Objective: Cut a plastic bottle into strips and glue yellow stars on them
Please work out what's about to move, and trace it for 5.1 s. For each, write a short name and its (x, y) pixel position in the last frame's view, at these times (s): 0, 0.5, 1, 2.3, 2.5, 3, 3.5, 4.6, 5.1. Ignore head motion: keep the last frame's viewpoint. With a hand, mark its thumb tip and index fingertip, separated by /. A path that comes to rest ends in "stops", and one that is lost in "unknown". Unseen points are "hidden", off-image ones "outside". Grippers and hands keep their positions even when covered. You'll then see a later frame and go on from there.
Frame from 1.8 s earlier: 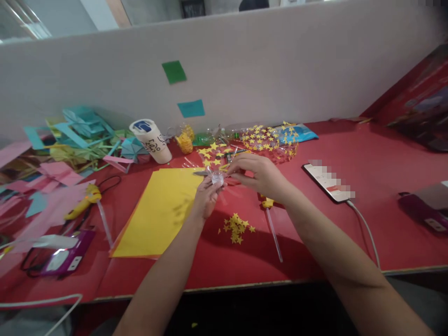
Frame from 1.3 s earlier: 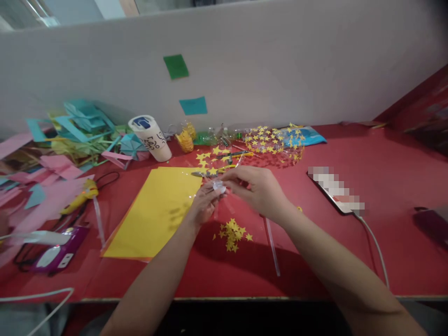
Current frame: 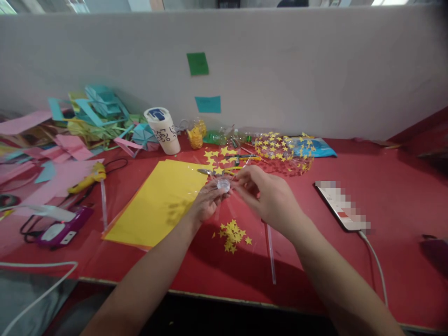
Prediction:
left hand: (226, 189)/(227, 180) (230, 194)/(227, 191) (227, 193)/(224, 188) (224, 191)/(224, 182) (223, 190)/(226, 180) (229, 193)/(230, 185) (232, 195)/(231, 191) (233, 194)/(229, 191) (231, 194)/(225, 193)
right hand: (237, 187)/(233, 182) (236, 186)/(235, 194) (236, 190)/(231, 189) (273, 179)/(266, 179) (255, 188)/(248, 185) (235, 191)/(237, 195) (238, 188)/(236, 197) (234, 188)/(223, 181) (237, 188)/(227, 194)

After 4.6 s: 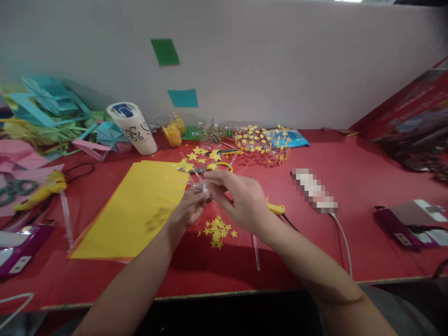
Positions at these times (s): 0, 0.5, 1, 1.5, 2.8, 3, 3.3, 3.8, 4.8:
smartphone with white charging cable: (314, 190) (314, 190) (314, 190) (314, 190) (312, 190) (311, 189) (307, 177) stops
left hand: (213, 192)/(211, 189) (212, 192)/(207, 191) (213, 192)/(210, 189) (213, 191)/(211, 186) (205, 183)/(207, 178) stops
right hand: (211, 186)/(200, 180) (214, 186)/(206, 192) (212, 186)/(202, 181) (214, 185)/(205, 178) (311, 184)/(323, 175) (310, 200)/(332, 184) (300, 187)/(319, 174) (316, 166)/(314, 164) (316, 188)/(312, 184)

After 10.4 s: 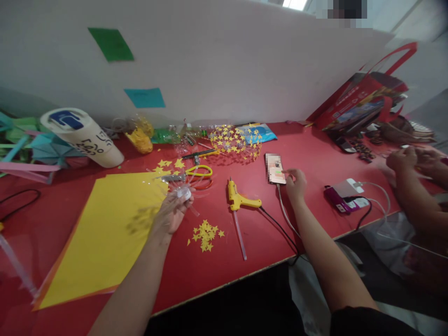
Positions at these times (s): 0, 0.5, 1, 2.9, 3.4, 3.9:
right hand: (289, 177)/(283, 173) (289, 177)/(283, 173) (289, 177)/(283, 174) (264, 161)/(269, 160) unknown

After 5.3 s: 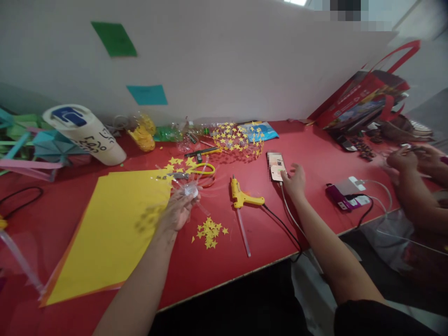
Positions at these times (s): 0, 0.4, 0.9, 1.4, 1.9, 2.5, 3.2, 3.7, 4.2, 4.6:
right hand: (284, 171)/(289, 165) (271, 175)/(284, 161) (259, 174)/(256, 175) (207, 192)/(208, 193) (205, 191)/(205, 195) (204, 190)/(204, 191) (196, 198)/(193, 203) (255, 172)/(256, 164) (275, 181)/(288, 171) (276, 180)/(288, 170)

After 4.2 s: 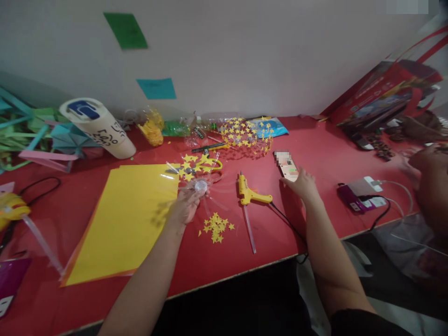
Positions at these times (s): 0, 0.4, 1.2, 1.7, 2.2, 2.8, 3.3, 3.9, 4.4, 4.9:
smartphone with white charging cable: (287, 166) (287, 166) (290, 168) (290, 168) (290, 168) (290, 168) (290, 168) (290, 168) (289, 165) (296, 168)
left hand: (206, 190)/(203, 181) (205, 189)/(203, 180) (208, 189)/(202, 180) (209, 198)/(203, 181) (190, 200)/(186, 177) (180, 190)/(173, 179) (193, 224)/(191, 230) (205, 229)/(206, 227) (207, 232)/(210, 231) (207, 233)/(210, 233)
right hand: (283, 178)/(297, 169) (284, 178)/(297, 168) (248, 179)/(245, 173) (216, 184)/(217, 183) (214, 191)/(217, 185) (239, 215)/(236, 218) (218, 226)/(220, 229) (212, 236)/(213, 238) (286, 177)/(301, 166) (300, 160)/(295, 168)

